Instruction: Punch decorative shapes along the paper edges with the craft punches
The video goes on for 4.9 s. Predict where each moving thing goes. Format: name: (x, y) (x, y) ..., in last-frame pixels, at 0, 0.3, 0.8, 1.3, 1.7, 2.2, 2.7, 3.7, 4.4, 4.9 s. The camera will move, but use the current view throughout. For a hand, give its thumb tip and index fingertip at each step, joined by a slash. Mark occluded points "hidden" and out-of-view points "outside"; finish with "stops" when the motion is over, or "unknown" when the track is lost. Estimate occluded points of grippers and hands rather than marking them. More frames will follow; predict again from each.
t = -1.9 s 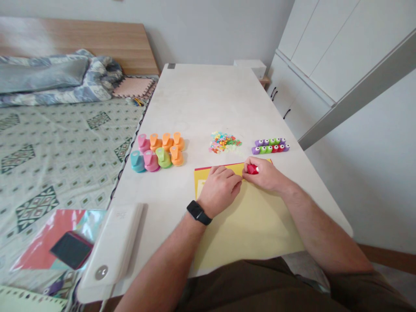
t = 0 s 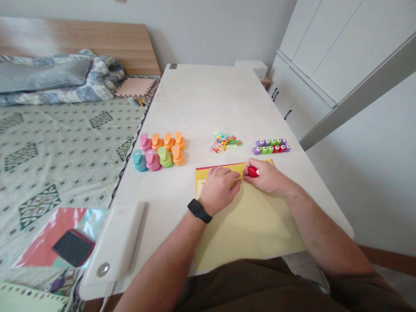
small red craft punch: (253, 172) (253, 172) (252, 173) (251, 173) (251, 173) (251, 173) (253, 172) (256, 170) (259, 158) (236, 181)
left hand: (239, 181)/(240, 181) (240, 178)/(240, 180) (238, 177)/(239, 182) (236, 177)/(238, 181) (234, 174)/(234, 179) (227, 162)/(227, 165) (223, 154)/(224, 150) (231, 167)/(232, 168) (227, 179)/(226, 183) (225, 178)/(224, 182)
right hand: (245, 179)/(247, 175) (244, 178)/(246, 175) (244, 179)/(245, 176) (243, 179)/(244, 176) (244, 179)/(244, 177) (243, 178)/(243, 176) (245, 178)/(244, 176) (245, 177)/(244, 174) (251, 165)/(251, 165) (247, 166)/(244, 165)

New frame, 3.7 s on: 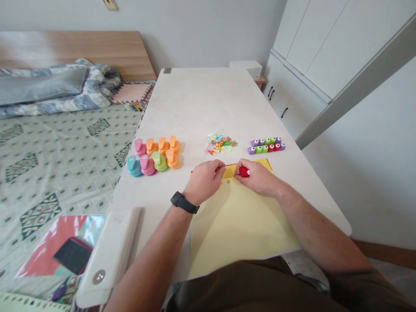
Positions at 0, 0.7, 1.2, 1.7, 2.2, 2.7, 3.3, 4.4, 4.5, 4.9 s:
small red craft punch: (244, 172) (245, 160) (222, 184) (222, 184) (222, 177) (218, 178) (192, 167) (198, 178) (202, 177) (160, 176)
left hand: (224, 169)/(225, 169) (220, 181)/(219, 185) (218, 180)/(217, 184) (217, 181)/(217, 186) (225, 185)/(223, 175) (224, 184)/(225, 176) (202, 170)/(199, 165) (209, 180)/(204, 173) (211, 178)/(206, 174) (175, 167)/(175, 174)
right hand: (239, 178)/(238, 175) (243, 166)/(243, 166) (240, 167)/(237, 166) (226, 194)/(223, 182) (226, 183)/(228, 176) (224, 184)/(226, 177) (229, 176)/(229, 172) stops

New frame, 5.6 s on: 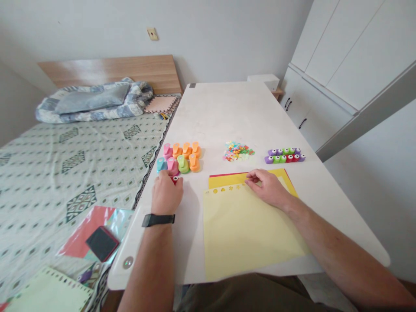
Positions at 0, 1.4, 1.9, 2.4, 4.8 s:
left hand: (181, 178)/(175, 174) (175, 182)/(167, 179) (174, 184)/(167, 182) (166, 168)/(153, 173) (189, 153)/(177, 142)

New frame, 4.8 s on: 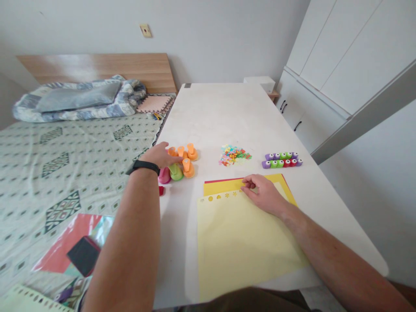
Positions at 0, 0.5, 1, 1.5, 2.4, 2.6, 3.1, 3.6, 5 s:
left hand: (182, 158)/(168, 146) (172, 158)/(169, 148) (176, 152)/(170, 148) unknown

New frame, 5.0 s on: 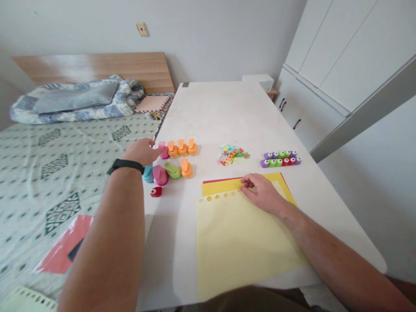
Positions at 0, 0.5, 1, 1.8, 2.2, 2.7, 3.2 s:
teal lever craft punch: (148, 174) (150, 174) (155, 165) (160, 161) hidden hidden hidden
pink lever craft punch: (160, 175) (163, 175) (165, 167) (167, 163) stops
green lever craft punch: (172, 171) (172, 171) (175, 169) (177, 168) (177, 161) stops
left hand: (163, 149)/(155, 146) (166, 171)/(157, 161) (169, 170)/(156, 156) (173, 173)/(163, 148) (177, 165)/(166, 148) (179, 161)/(170, 146) (187, 168)/(187, 159)

